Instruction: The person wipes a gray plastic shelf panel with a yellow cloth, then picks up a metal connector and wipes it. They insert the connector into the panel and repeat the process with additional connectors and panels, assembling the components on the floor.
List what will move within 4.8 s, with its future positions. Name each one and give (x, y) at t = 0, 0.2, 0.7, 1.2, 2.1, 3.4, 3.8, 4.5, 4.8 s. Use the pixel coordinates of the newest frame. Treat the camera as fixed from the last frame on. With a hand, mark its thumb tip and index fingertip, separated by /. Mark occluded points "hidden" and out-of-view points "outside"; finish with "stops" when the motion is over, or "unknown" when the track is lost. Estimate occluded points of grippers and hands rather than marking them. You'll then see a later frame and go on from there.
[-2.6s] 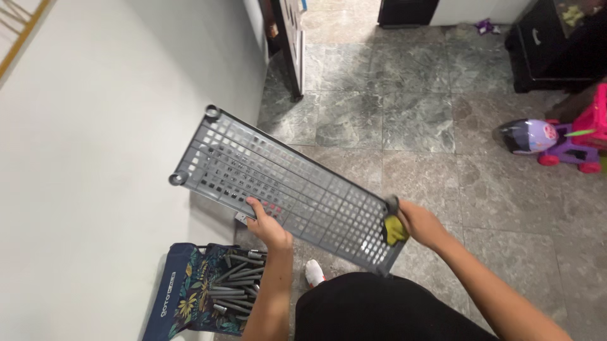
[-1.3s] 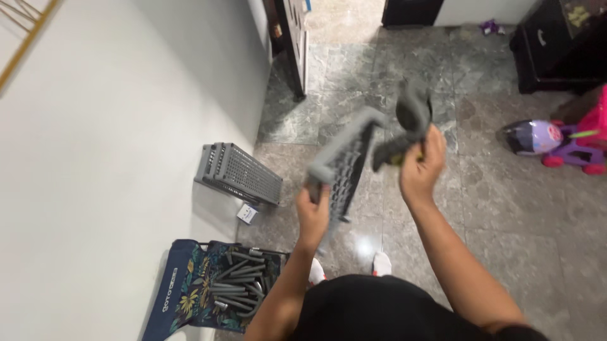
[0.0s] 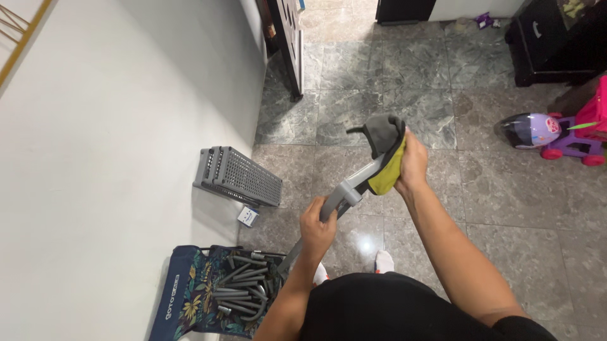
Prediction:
gray perforated plastic shelf panel: (340, 201) (341, 199) (333, 200) (319, 178) (384, 183) (354, 178) (346, 182) (369, 184) (368, 184)
yellow and gray cloth: (385, 153) (399, 161) (381, 173) (354, 182) (356, 157) (335, 160) (351, 177) (351, 171) (346, 182)
left hand: (333, 207)/(330, 197) (332, 210)/(331, 198) (319, 182)/(306, 181) (337, 185)/(325, 171) (323, 188)/(329, 176) (316, 189)/(312, 174) (306, 194)/(305, 179) (303, 202)/(308, 181) (304, 200)/(305, 188)
right hand: (407, 128)/(392, 128) (407, 132)/(391, 135) (374, 161)/(382, 161) (364, 193)/(361, 176) (344, 169)/(341, 165) (329, 185)/(326, 167) (332, 185)/(331, 175) (334, 183)/(326, 163) (314, 208)/(305, 184)

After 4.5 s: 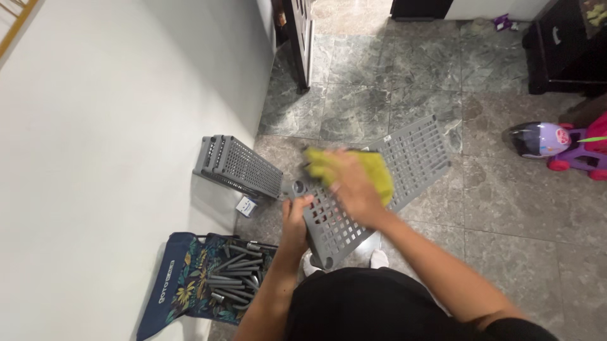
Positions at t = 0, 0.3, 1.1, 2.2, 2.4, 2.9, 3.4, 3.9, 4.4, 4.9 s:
gray perforated plastic shelf panel: (377, 185) (376, 184) (406, 157) (322, 165) (334, 179) (327, 164) (321, 161) (287, 171) (275, 168) (272, 149)
yellow and gray cloth: (360, 170) (354, 181) (427, 169) (364, 192) (339, 208) (326, 188) (349, 175) (301, 188) (299, 190) (330, 168)
left hand: (309, 198)/(315, 177) (310, 196)/(311, 183) (277, 207)/(292, 180) (335, 189)/(331, 187) (309, 197)/(315, 194) (332, 203)/(330, 194) (333, 196)/(327, 160) (293, 176)/(288, 164) (264, 160)/(256, 155) (269, 144)/(262, 139)
right hand: (342, 181)/(335, 160) (319, 204)/(312, 179) (499, 157)/(459, 143) (336, 219)/(341, 208) (334, 221)/(338, 207) (320, 200)/(328, 188) (328, 173)/(333, 164) (285, 204)/(289, 190) (289, 190)/(295, 184) (323, 170)/(332, 163)

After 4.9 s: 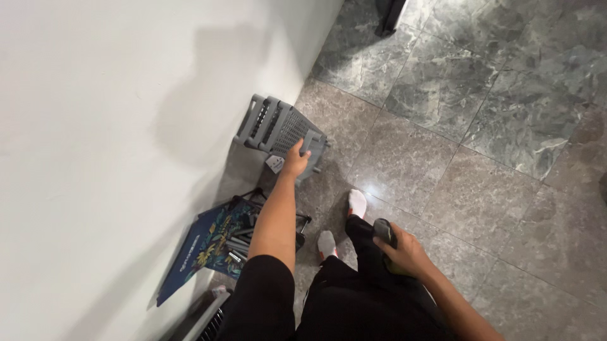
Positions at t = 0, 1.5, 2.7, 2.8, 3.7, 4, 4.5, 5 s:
gray perforated plastic shelf panel: (312, 153) (285, 140) (295, 145) (293, 160) (177, 258) (169, 252) (180, 249) (180, 249)
yellow and gray cloth: (384, 237) (347, 246) (292, 185) (290, 196) outside outside (288, 330) outside
short gray tube connector: hidden hidden (264, 233) (265, 240) (191, 278) (160, 295) (166, 294) outside
left hand: (311, 150)/(302, 136) (281, 253)/(281, 255) (265, 233)/(263, 231) (267, 239)/(265, 236) (172, 291)/(174, 287) (160, 283)/(162, 284) (168, 286)/(160, 290) outside
right hand: (376, 241)/(388, 224) (354, 245)/(352, 242) (280, 169)/(295, 158) (277, 189)/(291, 178) outside (271, 334)/(278, 310) (278, 311)/(285, 300) outside

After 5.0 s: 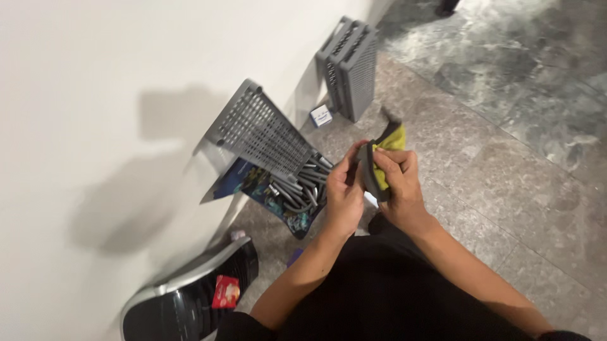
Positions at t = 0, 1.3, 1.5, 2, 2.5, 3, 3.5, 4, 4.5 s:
yellow and gray cloth: (381, 159) (568, 245) (573, 254) (532, 231) (457, 266) (502, 289) (501, 255) (489, 237) (495, 230)
short gray tube connector: (355, 169) (522, 241) (523, 245) (491, 223) (515, 217) (498, 185) (485, 199) (491, 229) hidden
left hand: (367, 164)/(365, 142) (532, 260)/(563, 234) (517, 255)/(563, 235) (506, 205)/(494, 201) (526, 203)/(524, 186) (496, 156)/(510, 146) (478, 186)/(486, 172) (525, 220)/(502, 207) (511, 221)/(509, 204)
right hand: (375, 178)/(379, 154) (540, 273)/(555, 258) (514, 257)/(522, 250) (478, 249)/(488, 245) (472, 238)/(468, 231) (524, 252)/(512, 226) (507, 239)/(506, 229) (527, 202)/(510, 199) (517, 221)/(510, 223)

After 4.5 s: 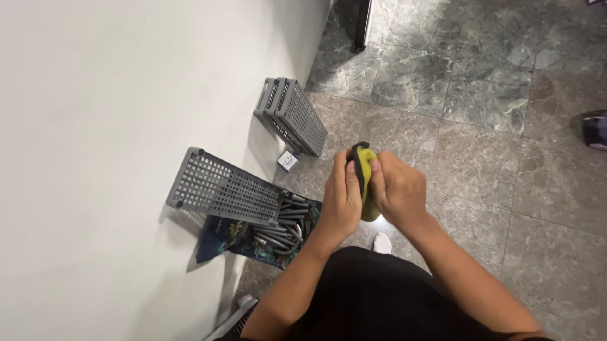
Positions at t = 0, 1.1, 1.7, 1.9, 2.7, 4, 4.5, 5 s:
yellow and gray cloth: (365, 178) (367, 168) (368, 165) (372, 184) (385, 195) (370, 167) (352, 146) (368, 174)
short gray tube connector: hidden (362, 173) (342, 156) (348, 163) (342, 156) (348, 156) (358, 158) (344, 158)
left hand: (355, 164)/(359, 154) (368, 174)/(366, 158) (327, 156)/(339, 149) (337, 160)/(343, 151) (325, 148)/(338, 147) (353, 165)/(364, 149) (350, 165)/(369, 150) (347, 161)/(360, 151)
right hand: (372, 164)/(374, 168) (377, 141)/(370, 154) (367, 172)/(372, 155) (365, 172)/(360, 164) (414, 145)/(404, 145) (360, 160)/(358, 146) (362, 167)/(347, 139) (390, 158)/(381, 143)

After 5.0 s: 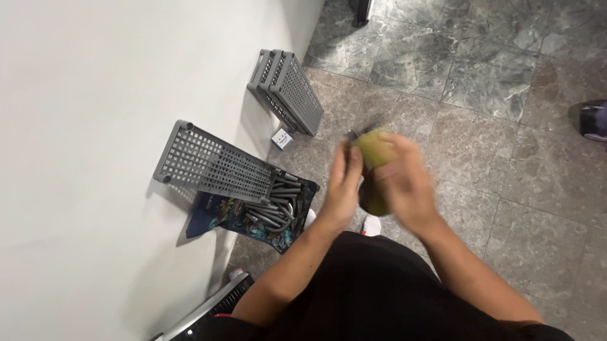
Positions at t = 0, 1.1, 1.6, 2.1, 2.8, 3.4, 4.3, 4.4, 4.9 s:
gray perforated plastic shelf panel: (215, 167) (215, 167) (215, 167) (240, 168) (280, 97) (334, 106) (335, 134) (334, 134) (328, 131)
yellow and gray cloth: (373, 166) (365, 210) (343, 192) (348, 194) (333, 175) (353, 179) (399, 138) (398, 136) (389, 136)
short gray tube connector: (349, 148) (323, 142) (321, 166) (328, 158) (303, 152) (336, 148) (391, 85) (391, 84) (397, 90)
left hand: (352, 151)/(365, 141) (326, 146)/(333, 137) (312, 176)/(315, 170) (227, 169)/(218, 171) (281, 110)/(280, 105) (327, 119)/(324, 115) (316, 133)/(315, 138) stops
right hand: (397, 150)/(388, 134) (365, 163)/(366, 154) (325, 173)/(325, 155) (332, 165)/(332, 153) (303, 166)/(312, 143) (327, 155)/(340, 137) (379, 96)/(392, 75) (381, 94)/(393, 73) (378, 95)/(390, 78)

